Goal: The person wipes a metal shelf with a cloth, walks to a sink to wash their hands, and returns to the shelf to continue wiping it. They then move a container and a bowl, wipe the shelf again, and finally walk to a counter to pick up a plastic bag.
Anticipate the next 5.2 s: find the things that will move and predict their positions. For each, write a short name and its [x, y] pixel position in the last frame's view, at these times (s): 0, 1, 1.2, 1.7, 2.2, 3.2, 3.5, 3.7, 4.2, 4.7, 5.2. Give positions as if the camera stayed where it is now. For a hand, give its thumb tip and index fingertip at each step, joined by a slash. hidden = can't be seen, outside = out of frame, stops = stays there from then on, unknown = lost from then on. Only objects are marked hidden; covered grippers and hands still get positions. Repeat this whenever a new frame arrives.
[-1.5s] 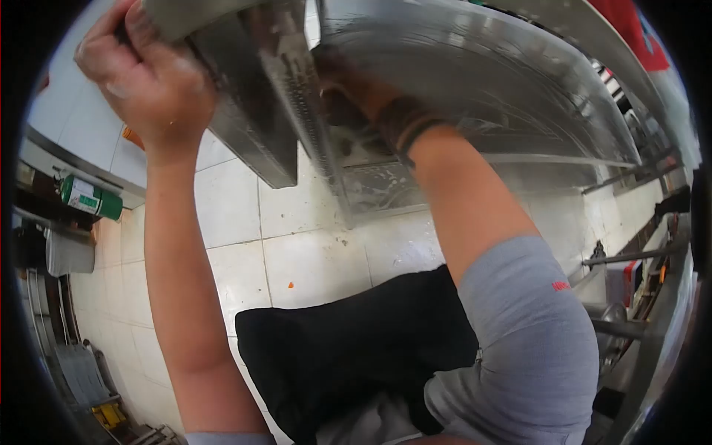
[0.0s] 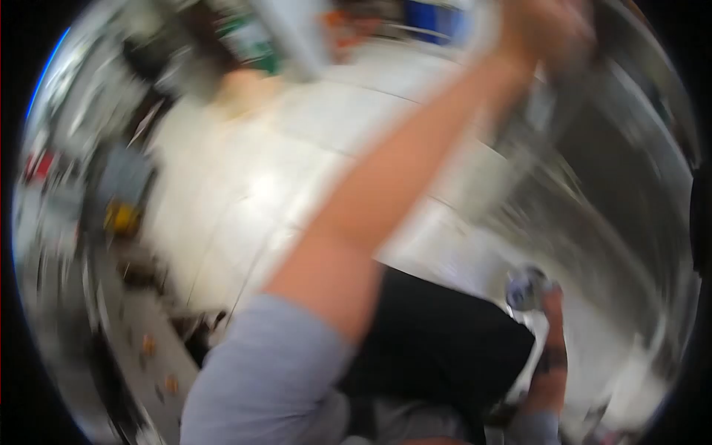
small steel pot: [525, 288] [282, 158] [299, 129] [199, 92] [134, 76] [120, 91] [124, 84] [133, 80] [137, 49] [164, 27] [166, 27]
small pale blue wiping cloth: [545, 291] [344, 132] [362, 113] [212, 72] [137, 67] [121, 84] [124, 79] [133, 76] [139, 47] [167, 21] [157, 24]
left hand: outside [103, 292]/[111, 296] [91, 235]/[97, 236] [89, 238]/[94, 244] [84, 199]/[87, 201] [110, 184]/[111, 187] [99, 146]/[100, 147] [107, 152]/[108, 154] [112, 139]/[113, 140] [107, 126]/[108, 128] [104, 132]/[104, 133]
right hand: [534, 289]/[541, 283] [314, 124]/[334, 111] [365, 121]/[354, 100] [207, 74]/[216, 71] [134, 65]/[141, 61] [120, 85]/[123, 82] [123, 79]/[127, 76] [132, 76]/[135, 74] [138, 46]/[141, 44] [166, 21]/[168, 22] [157, 24]/[158, 23]

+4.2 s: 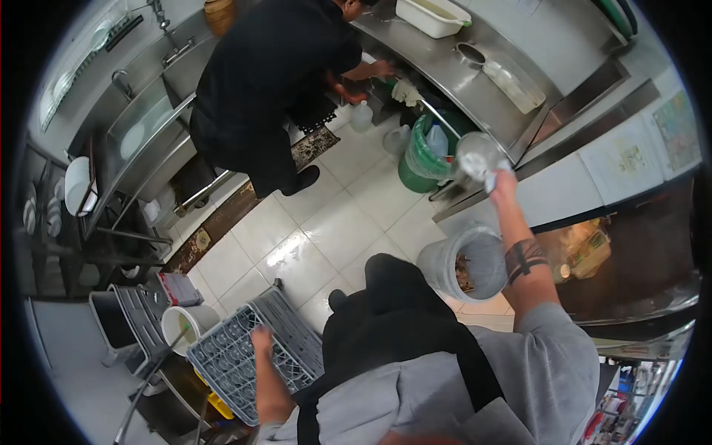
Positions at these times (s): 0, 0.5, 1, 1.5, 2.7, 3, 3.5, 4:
small steel pot: [477, 159] [476, 94] stops
small pale blue wiping cloth: [495, 176] [486, 89] [470, 62] hidden hidden hidden hidden hidden
translucent white plastic bag: [151, 210] [151, 210] [151, 210] [151, 210] [155, 213] [153, 223] [266, 139] [460, 104]
left hand: [267, 327]/[269, 330] [264, 311]/[263, 315] [256, 330]/[260, 336] [183, 234]/[184, 235] [191, 270]/[192, 270] [156, 228]/[144, 221] [259, 146]/[262, 143] [459, 80]/[461, 83]
right hand: [494, 169]/[496, 162] [492, 95]/[489, 97] [474, 66]/[481, 72] [298, 167]/[305, 167] [157, 212]/[158, 211] [163, 219]/[166, 218] [264, 145]/[268, 141] [481, 125]/[463, 104]

